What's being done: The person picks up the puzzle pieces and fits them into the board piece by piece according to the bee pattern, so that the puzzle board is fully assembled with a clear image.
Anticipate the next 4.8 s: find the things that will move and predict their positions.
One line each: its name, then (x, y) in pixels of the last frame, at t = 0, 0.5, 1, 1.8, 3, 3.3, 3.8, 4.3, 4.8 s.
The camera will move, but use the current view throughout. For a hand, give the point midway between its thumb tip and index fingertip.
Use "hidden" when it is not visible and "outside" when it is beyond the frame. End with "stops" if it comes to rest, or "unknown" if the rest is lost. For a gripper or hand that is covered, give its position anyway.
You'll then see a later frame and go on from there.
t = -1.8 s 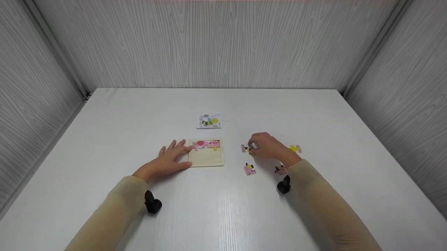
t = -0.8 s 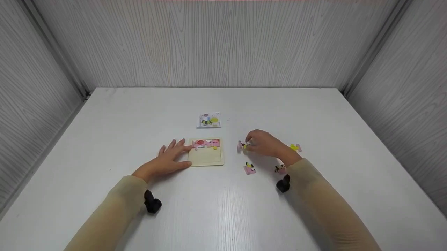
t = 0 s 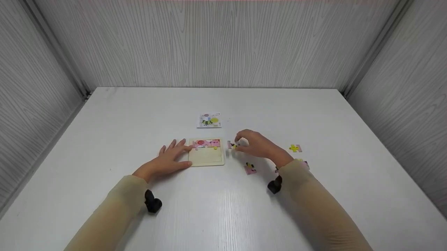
pink puzzle piece with bee tail: (233, 146) (222, 146) (211, 147) (200, 149) stops
right hand: (232, 143) (223, 143) (213, 145) (201, 150) (198, 147) (196, 148) stops

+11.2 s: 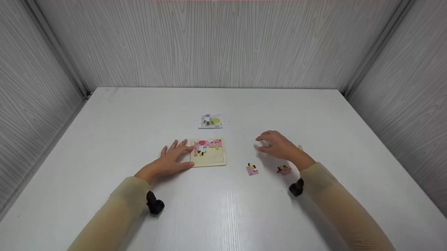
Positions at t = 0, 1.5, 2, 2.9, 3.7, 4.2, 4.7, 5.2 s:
puzzle piece with blue wing and bee stripes: hidden (272, 148) (271, 148) (246, 148) (224, 149) (216, 151) (210, 150) (207, 150)
right hand: (255, 142) (273, 147) (271, 145) (246, 146) (226, 148) (217, 148) (212, 149) (210, 149)

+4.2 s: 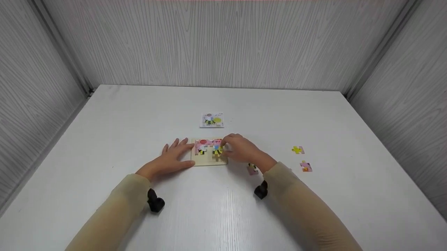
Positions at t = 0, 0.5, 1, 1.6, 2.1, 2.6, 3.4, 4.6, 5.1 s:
puzzle piece with blue wing and bee stripes: (217, 150) (210, 149) stops
right hand: (218, 148) (213, 148) (211, 148) (210, 147) (208, 148) (207, 148) (207, 149) (233, 142) (249, 140)

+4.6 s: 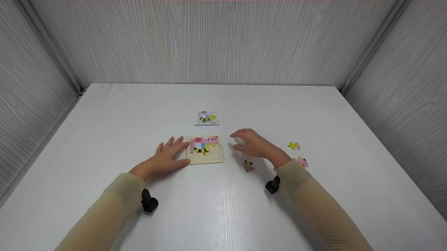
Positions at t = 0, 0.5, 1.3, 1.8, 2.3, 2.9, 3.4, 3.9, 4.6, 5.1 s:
puzzle piece with yellow bee face: (294, 146) (294, 146) (294, 146) (294, 146) (294, 146) (294, 146) (293, 145) (283, 144) (264, 145) (248, 145)
right hand: (229, 139) (244, 137) (270, 139) (286, 140) (294, 141) (294, 143) (294, 143) (284, 142) (264, 143) (249, 144)

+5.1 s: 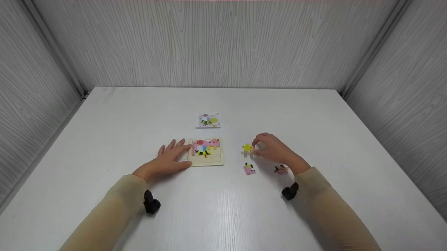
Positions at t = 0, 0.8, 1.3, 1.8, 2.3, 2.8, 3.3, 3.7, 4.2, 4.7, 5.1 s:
puzzle piece with yellow bee face: (249, 148) (228, 150) (217, 151) stops
right hand: (249, 146) (229, 148) (218, 149) (216, 148) (215, 148) (212, 149) (211, 148) (211, 150) (212, 150) (213, 146) (223, 148)

